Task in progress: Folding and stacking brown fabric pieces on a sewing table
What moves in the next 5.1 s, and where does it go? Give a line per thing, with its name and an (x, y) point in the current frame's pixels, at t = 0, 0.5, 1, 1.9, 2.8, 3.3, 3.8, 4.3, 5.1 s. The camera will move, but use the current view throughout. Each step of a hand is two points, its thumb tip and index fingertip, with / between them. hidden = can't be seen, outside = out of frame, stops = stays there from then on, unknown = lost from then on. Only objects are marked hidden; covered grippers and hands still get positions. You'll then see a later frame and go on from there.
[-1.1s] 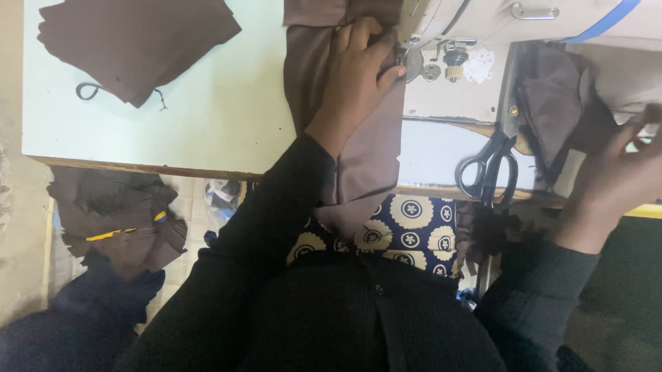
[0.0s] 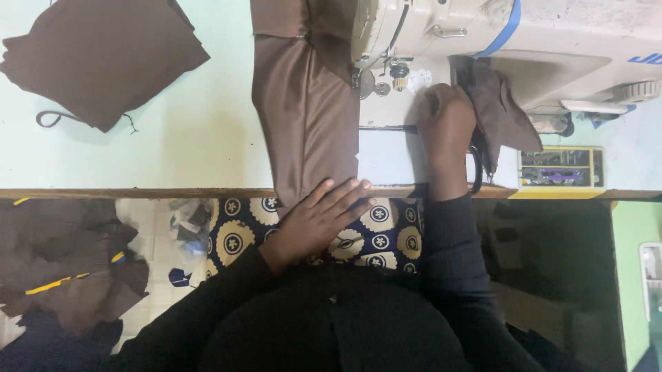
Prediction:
long brown satin fabric piece: (310, 109) (304, 106) (300, 115) (312, 93) (320, 70) (318, 78) (313, 95) (308, 87) (320, 59)
small white label: hidden (417, 121) (346, 157) (354, 151) (349, 67) (349, 67) (349, 67) (349, 67) (347, 33)
small brown fabric piece: (507, 112) (507, 112) (507, 112) (507, 112) (507, 112) (516, 122) (336, 190) (337, 167) (345, 118)
left hand: (351, 220)/(376, 201) (340, 207)/(350, 191) (342, 153)/(340, 145) (347, 148)/(340, 141) (350, 138)/(348, 116) (342, 171)/(346, 151) (336, 195)/(337, 169) (339, 172)/(345, 147) (354, 128)/(354, 107)
right hand: (427, 103)/(430, 97) (419, 126)/(416, 130) (355, 157)/(357, 156) (349, 210)/(345, 188) (368, 154)/(355, 143) (546, 137)/(545, 133) (358, 179)/(343, 173) (347, 134)/(349, 133) (362, 108)/(358, 85)

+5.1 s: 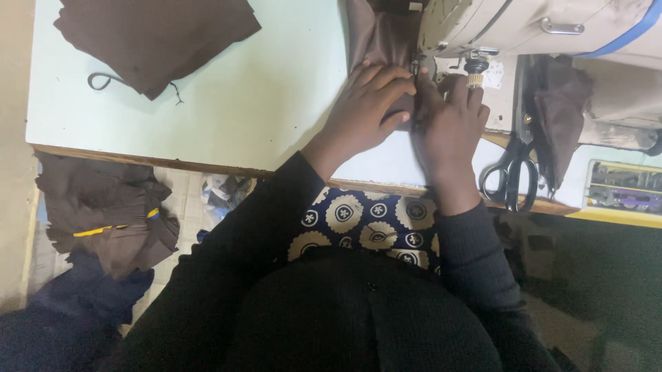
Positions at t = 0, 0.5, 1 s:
long brown satin fabric piece: (383, 36) (384, 4) (386, 8)
small brown fabric piece: (401, 106) (403, 52) (402, 69)
left hand: (407, 116)/(412, 93) (412, 68)/(416, 38) (413, 88)/(420, 36)
right hand: (420, 96)/(420, 69) (656, 135)/outside (657, 134)/(650, 118)

